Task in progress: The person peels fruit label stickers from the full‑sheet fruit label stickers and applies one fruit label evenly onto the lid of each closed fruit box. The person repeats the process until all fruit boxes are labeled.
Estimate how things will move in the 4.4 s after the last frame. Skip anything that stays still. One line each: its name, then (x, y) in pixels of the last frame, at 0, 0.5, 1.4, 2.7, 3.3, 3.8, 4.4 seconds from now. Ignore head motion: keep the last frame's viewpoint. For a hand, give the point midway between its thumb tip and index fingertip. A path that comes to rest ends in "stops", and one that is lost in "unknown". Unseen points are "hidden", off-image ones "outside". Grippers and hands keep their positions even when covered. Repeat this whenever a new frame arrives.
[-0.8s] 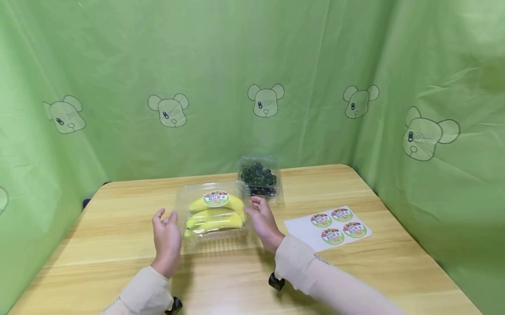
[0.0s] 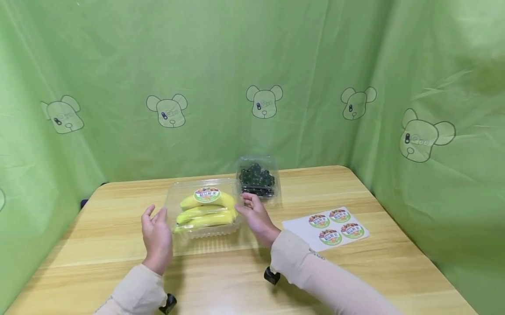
clear plastic box of bananas: (206, 208) (201, 205) (198, 199) (195, 198) (196, 197) stops
left hand: (171, 204) (174, 204) (176, 198) (177, 199) stops
right hand: (251, 198) (246, 195) (240, 196) (234, 197) (233, 199) stops

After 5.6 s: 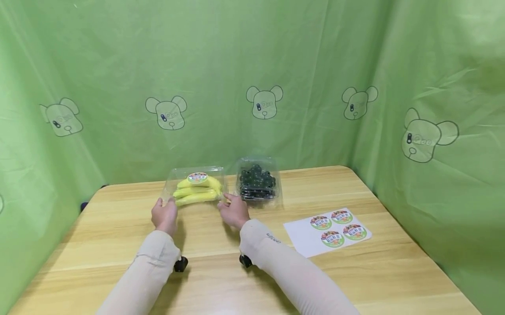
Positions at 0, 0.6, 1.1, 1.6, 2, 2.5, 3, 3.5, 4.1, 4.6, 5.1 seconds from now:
clear plastic box of dark grapes: (257, 180) (257, 180) (257, 180) (257, 180) (257, 180) (260, 181) (261, 180) (262, 180) (263, 181) (265, 181) (269, 182)
left hand: (179, 197) (180, 193) (180, 192) (184, 195) (189, 193) (201, 189) (214, 187) (223, 185) (232, 184) (239, 185) (240, 183)
right hand: (234, 197) (235, 196) (235, 195) (235, 196) (238, 196) (243, 200) (254, 197) (260, 198) (262, 202) (269, 201) (280, 200)

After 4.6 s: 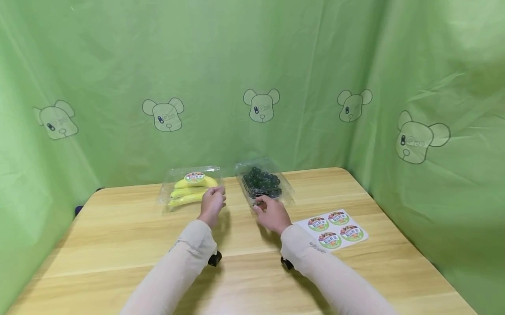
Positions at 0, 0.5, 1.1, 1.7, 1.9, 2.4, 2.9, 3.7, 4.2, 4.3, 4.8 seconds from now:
clear plastic box of dark grapes: (263, 183) (266, 184) (272, 185) stops
left hand: (237, 187) (238, 185) (242, 185) (244, 188) (246, 186) (249, 182) (250, 178) stops
right hand: (266, 203) (278, 202) (299, 198) (314, 191) (316, 189) (318, 188) (318, 187) (315, 190) stops

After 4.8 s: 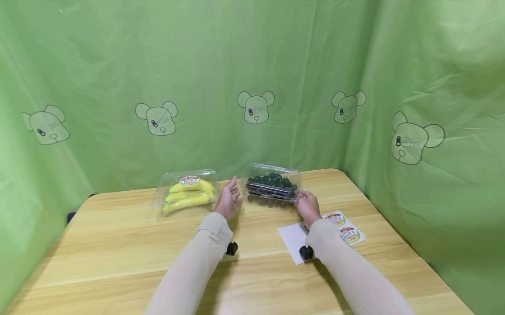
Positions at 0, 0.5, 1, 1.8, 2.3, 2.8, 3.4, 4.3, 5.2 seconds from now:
clear plastic box of dark grapes: (271, 187) (272, 188) (272, 189) (273, 189) (272, 189) (271, 189) (269, 190) (264, 193) (261, 200)
left hand: (249, 180) (249, 181) (249, 180) (250, 181) (249, 182) (247, 184) (245, 186) (241, 189) (237, 192)

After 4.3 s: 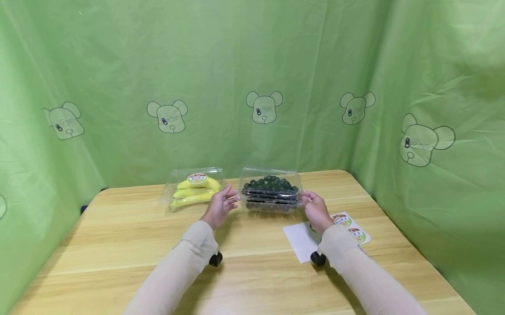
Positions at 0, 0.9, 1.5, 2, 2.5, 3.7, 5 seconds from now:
clear plastic box of dark grapes: (270, 192) (267, 199) (264, 200) (260, 203) (256, 207) (251, 217) (246, 220)
left hand: (247, 187) (244, 190) (243, 192) (239, 196) (234, 201) (223, 214) (220, 216)
right hand: (314, 194) (312, 199) (309, 200) (307, 203) (304, 207) (300, 214) (294, 218)

